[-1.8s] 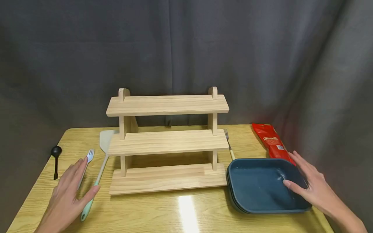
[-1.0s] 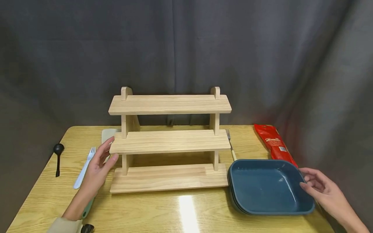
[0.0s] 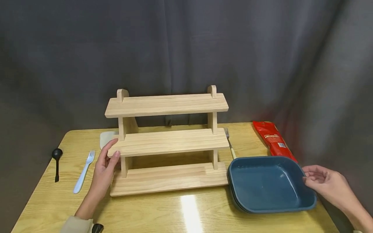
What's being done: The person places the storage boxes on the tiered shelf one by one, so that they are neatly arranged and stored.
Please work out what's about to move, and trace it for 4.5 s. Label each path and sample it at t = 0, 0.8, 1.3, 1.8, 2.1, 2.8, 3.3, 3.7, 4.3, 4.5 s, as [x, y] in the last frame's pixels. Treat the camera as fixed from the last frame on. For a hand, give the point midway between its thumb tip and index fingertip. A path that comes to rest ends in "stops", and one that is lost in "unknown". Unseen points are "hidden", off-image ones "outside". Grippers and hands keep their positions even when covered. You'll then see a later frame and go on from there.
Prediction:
dark blue plastic storage box: [272, 184] [272, 184] [273, 184] [274, 182] [276, 179] [277, 171] [274, 151] [265, 131] [233, 108] [221, 102]
right hand: [294, 172] [296, 174] [299, 175] [301, 172] [304, 167] [305, 160] [303, 144] [298, 127] [268, 102] [256, 96]

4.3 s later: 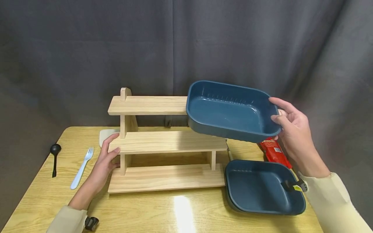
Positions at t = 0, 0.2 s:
dark blue plastic storage box: [233, 111] [222, 105]
right hand: [266, 107] [255, 100]

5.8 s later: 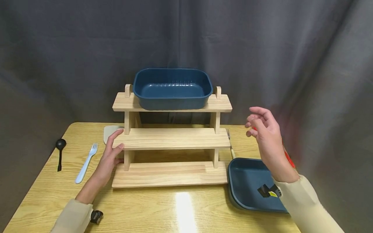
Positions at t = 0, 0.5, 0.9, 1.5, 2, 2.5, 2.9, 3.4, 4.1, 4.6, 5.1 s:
dark blue plastic storage box: [263, 186] [263, 186] [263, 186] [263, 186] [263, 186] [263, 186] [268, 186] [268, 186] [272, 188] [272, 191] [275, 188]
right hand: [247, 113] [268, 129] [286, 141] [296, 157] [295, 168] [292, 176] [294, 182] [295, 180] [296, 176] [294, 179] [299, 179]

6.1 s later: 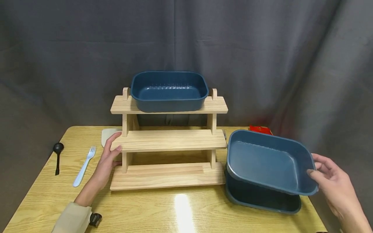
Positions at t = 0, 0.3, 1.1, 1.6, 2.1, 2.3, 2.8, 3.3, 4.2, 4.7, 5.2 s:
dark blue plastic storage box: [272, 162] [273, 154] [252, 154] [226, 149] [205, 147] [200, 146] [186, 142] [180, 139] [175, 135] stops
right hand: [300, 159] [303, 154] [283, 149] [259, 143] [240, 139] [234, 138] [221, 134] [214, 130] [208, 127] [211, 129] [207, 138]

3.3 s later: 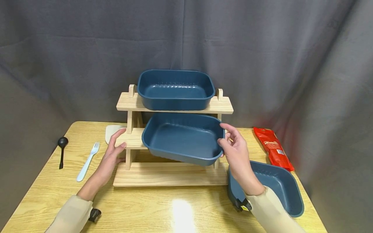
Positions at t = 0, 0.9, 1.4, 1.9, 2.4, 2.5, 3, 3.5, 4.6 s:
dark blue plastic storage box: [184, 138] [179, 134] [179, 134] [179, 134] [179, 132] [179, 132] [177, 130] stops
right hand: [219, 131] [213, 127] [215, 129] [212, 138] [211, 135] [211, 134] [210, 129] [209, 127] [219, 126]

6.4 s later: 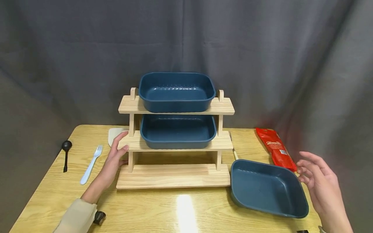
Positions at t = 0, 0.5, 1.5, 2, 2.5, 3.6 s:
dark blue plastic storage box: [269, 188] [269, 188] [270, 191] [271, 192] [275, 189] [261, 189]
right hand: [296, 154] [303, 171] [294, 188] [297, 189] [302, 188] [290, 183]

